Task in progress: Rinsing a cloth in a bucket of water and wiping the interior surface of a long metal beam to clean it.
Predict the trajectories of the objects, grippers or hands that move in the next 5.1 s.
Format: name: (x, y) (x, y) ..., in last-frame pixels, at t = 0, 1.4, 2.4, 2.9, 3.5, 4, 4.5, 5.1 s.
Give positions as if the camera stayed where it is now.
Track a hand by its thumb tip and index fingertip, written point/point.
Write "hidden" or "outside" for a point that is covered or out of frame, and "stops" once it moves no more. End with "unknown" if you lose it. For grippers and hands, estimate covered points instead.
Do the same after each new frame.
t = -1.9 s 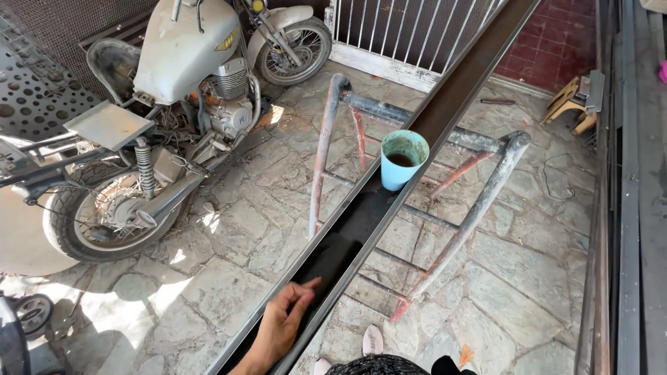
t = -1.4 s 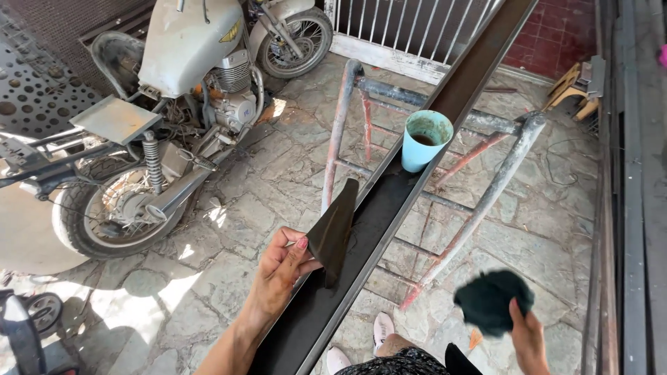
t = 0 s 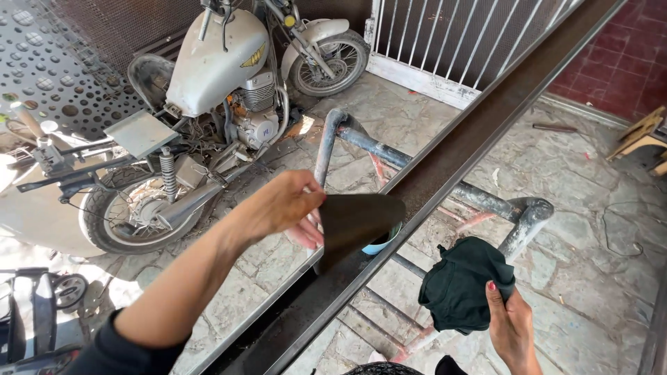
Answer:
dark sandpaper sheet: (356, 224) (373, 205) (373, 220) (367, 220) (363, 238) (382, 207) (376, 228) (394, 221)
dark green cloth: (466, 285) (469, 285) (484, 296) (415, 322) (390, 327) (422, 296) (458, 335) (467, 330)
left hand: (324, 196)/(328, 208) (356, 193)/(356, 194) (392, 198)/(369, 211) (353, 241)/(356, 227) (312, 227)/(347, 217) (380, 208)/(390, 185) (370, 230)/(380, 192) (397, 223)/(381, 226)
right hand: (491, 284)/(495, 270) (492, 288)/(502, 273) (510, 301)/(526, 286) (440, 258)/(392, 261) (369, 272)/(354, 241) (414, 257)/(421, 210) (472, 293)/(480, 258) (484, 294)/(485, 266)

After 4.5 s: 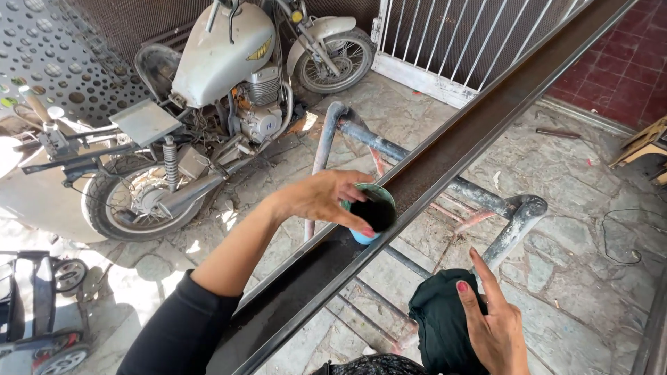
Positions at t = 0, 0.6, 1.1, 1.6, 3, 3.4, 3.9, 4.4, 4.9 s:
dark sandpaper sheet: (372, 214) (390, 211) (360, 207) (234, 351) (226, 372) outside (270, 322) (305, 285) (256, 329)
dark green cloth: (448, 321) (458, 318) (452, 316) (404, 346) outside outside outside outside outside
left hand: (365, 214)/(377, 180) (393, 213)/(378, 216) (337, 218)/(343, 224) outside outside/(247, 356) outside/(216, 365) (276, 339)/(275, 301) (310, 304)/(309, 267) (260, 353)/(270, 316)
right hand: (464, 280)/(473, 249) (475, 282)/(478, 257) (469, 279)/(472, 255) (423, 314)/(434, 284) outside/(360, 365) outside/(372, 349) outside/(412, 357) outside/(435, 358) outside/(409, 349)

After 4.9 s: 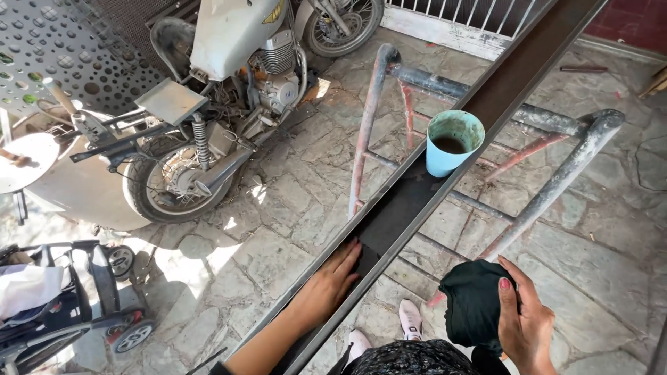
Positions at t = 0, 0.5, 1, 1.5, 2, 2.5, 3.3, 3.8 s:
dark sandpaper sheet: (352, 260) (375, 231) (359, 251) (371, 233) (385, 219) (399, 206) (328, 284) (376, 227)
dark green cloth: (476, 302) (456, 294) (452, 292) (453, 304) (459, 307) (461, 292) (474, 295) (447, 297)
left hand: (361, 281)/(364, 248) (365, 254)/(393, 231) (341, 274)/(380, 253) (339, 262)/(389, 232) (351, 248)/(404, 223) (372, 235)/(413, 208) (331, 313)/(343, 279) (390, 245)/(390, 213)
right hand: (505, 283)/(504, 261) (484, 279)/(483, 256) (482, 280)/(481, 256) (478, 290)/(476, 266) (481, 289)/(478, 265) (484, 277)/(482, 253) (497, 276)/(493, 252) (466, 282)/(462, 258)

